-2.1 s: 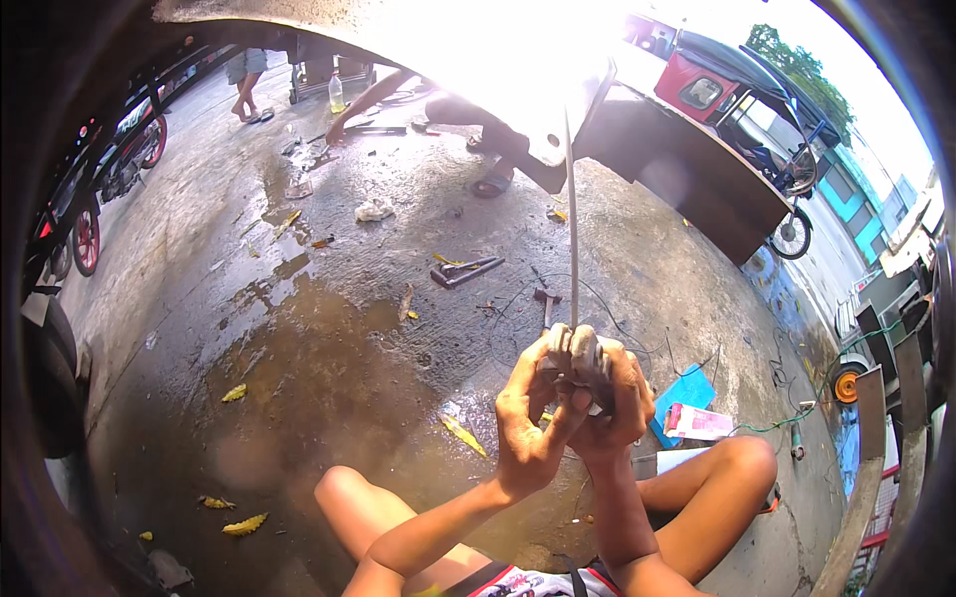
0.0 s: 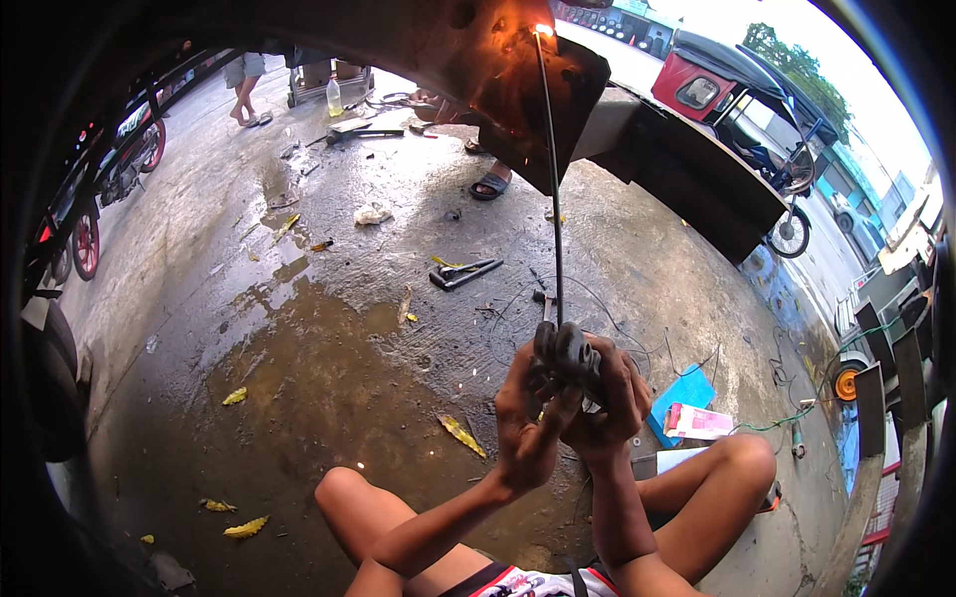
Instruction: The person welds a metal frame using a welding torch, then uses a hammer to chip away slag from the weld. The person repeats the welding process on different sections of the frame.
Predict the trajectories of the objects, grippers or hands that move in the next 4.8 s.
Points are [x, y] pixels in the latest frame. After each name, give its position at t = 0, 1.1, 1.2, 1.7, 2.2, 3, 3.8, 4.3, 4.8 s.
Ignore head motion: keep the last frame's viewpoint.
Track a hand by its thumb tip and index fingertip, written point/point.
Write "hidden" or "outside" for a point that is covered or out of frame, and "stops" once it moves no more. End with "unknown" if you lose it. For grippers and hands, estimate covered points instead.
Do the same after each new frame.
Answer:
black welding electrode holder with rod: [569, 358] [564, 350] [564, 346] [564, 324] [562, 322] [565, 337] [740, 358] [758, 277] [779, 193]
left hand: [574, 389]/[558, 339] [569, 382]/[556, 335] [570, 379]/[558, 332] [568, 355]/[562, 319] [566, 356]/[557, 315] [573, 371]/[556, 319] [606, 373]/[594, 317] [537, 342]/[524, 321] [734, 282]/[704, 243]
right hand: [564, 376]/[589, 333] [559, 373]/[587, 326] [560, 369]/[589, 322] [563, 350]/[589, 304] [547, 353]/[589, 305] [559, 359]/[588, 316] [705, 357]/[745, 340] [753, 311]/[752, 261] [802, 220]/[770, 181]

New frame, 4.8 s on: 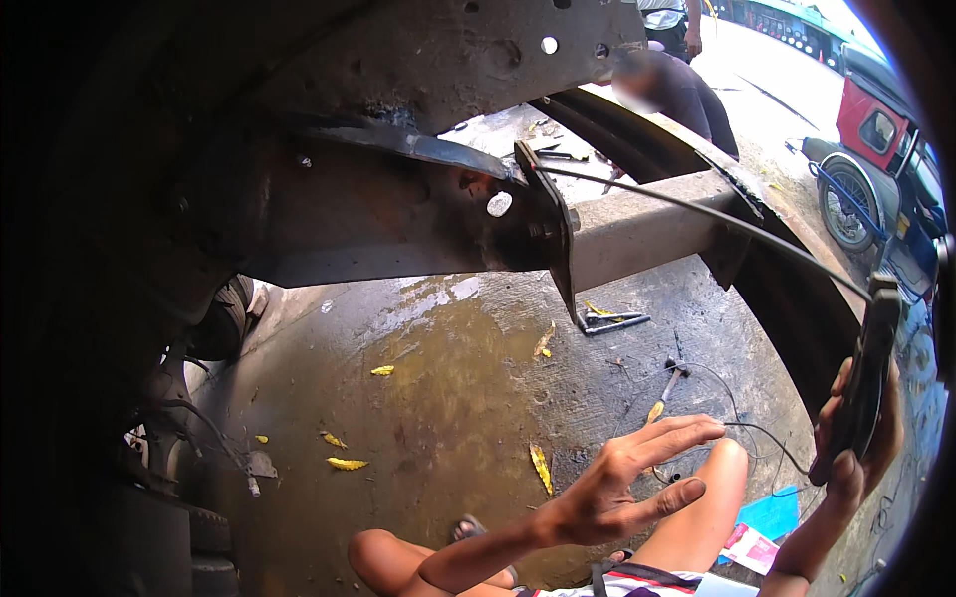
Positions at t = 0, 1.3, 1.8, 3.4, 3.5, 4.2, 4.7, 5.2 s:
black welding electrode holder with rod: [863, 381] [848, 235] [845, 236] [845, 264] [845, 263] [850, 271] [854, 274] [844, 261]
left hand: [696, 493]/[714, 426] [857, 371]/[828, 265] [857, 364]/[822, 257] [846, 404]/[807, 298] [846, 404]/[807, 298] [847, 416]/[809, 302] [843, 425]/[815, 309] [841, 415]/[809, 304]
right hand: [844, 456]/[879, 340] [871, 298]/[852, 206] [864, 301]/[842, 209] [835, 356]/[853, 217] [834, 357]/[852, 216] [840, 365]/[859, 223] [841, 368]/[861, 227] [834, 353]/[848, 221]

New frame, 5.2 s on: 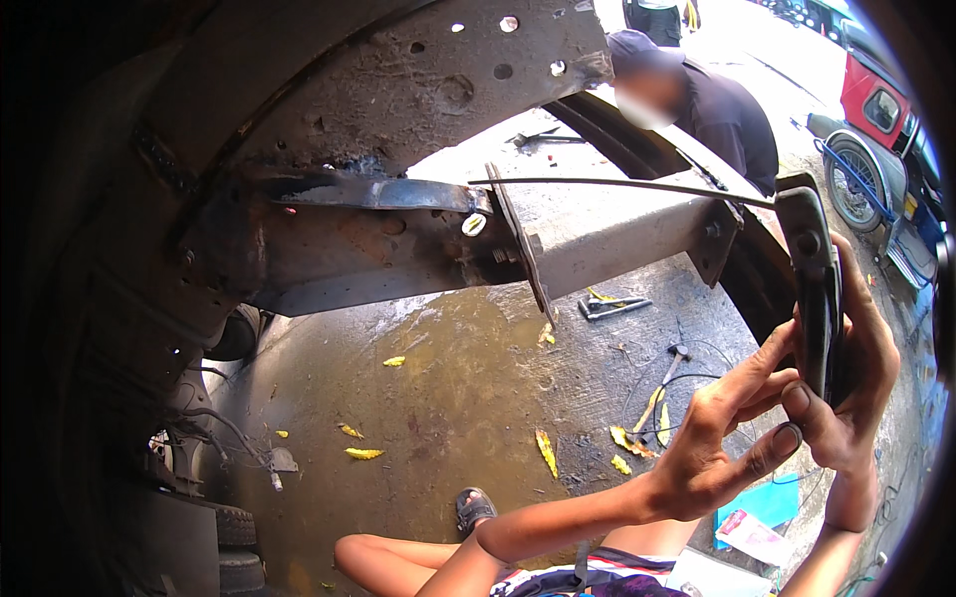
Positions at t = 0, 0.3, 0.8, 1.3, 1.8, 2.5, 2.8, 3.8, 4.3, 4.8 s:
black welding electrode holder with rod: [814, 287] [815, 295] [825, 306] [819, 298] [808, 290] [830, 304] [821, 313] [828, 309] [817, 317] [834, 319]
right hand: [784, 389]/[827, 238] [789, 397]/[833, 243] [794, 408]/[839, 252] [786, 401]/[834, 250] [785, 391]/[825, 242] [797, 408]/[842, 257] [790, 419]/[834, 265] [796, 415]/[842, 258] [791, 425]/[833, 263] [788, 413]/[847, 278]

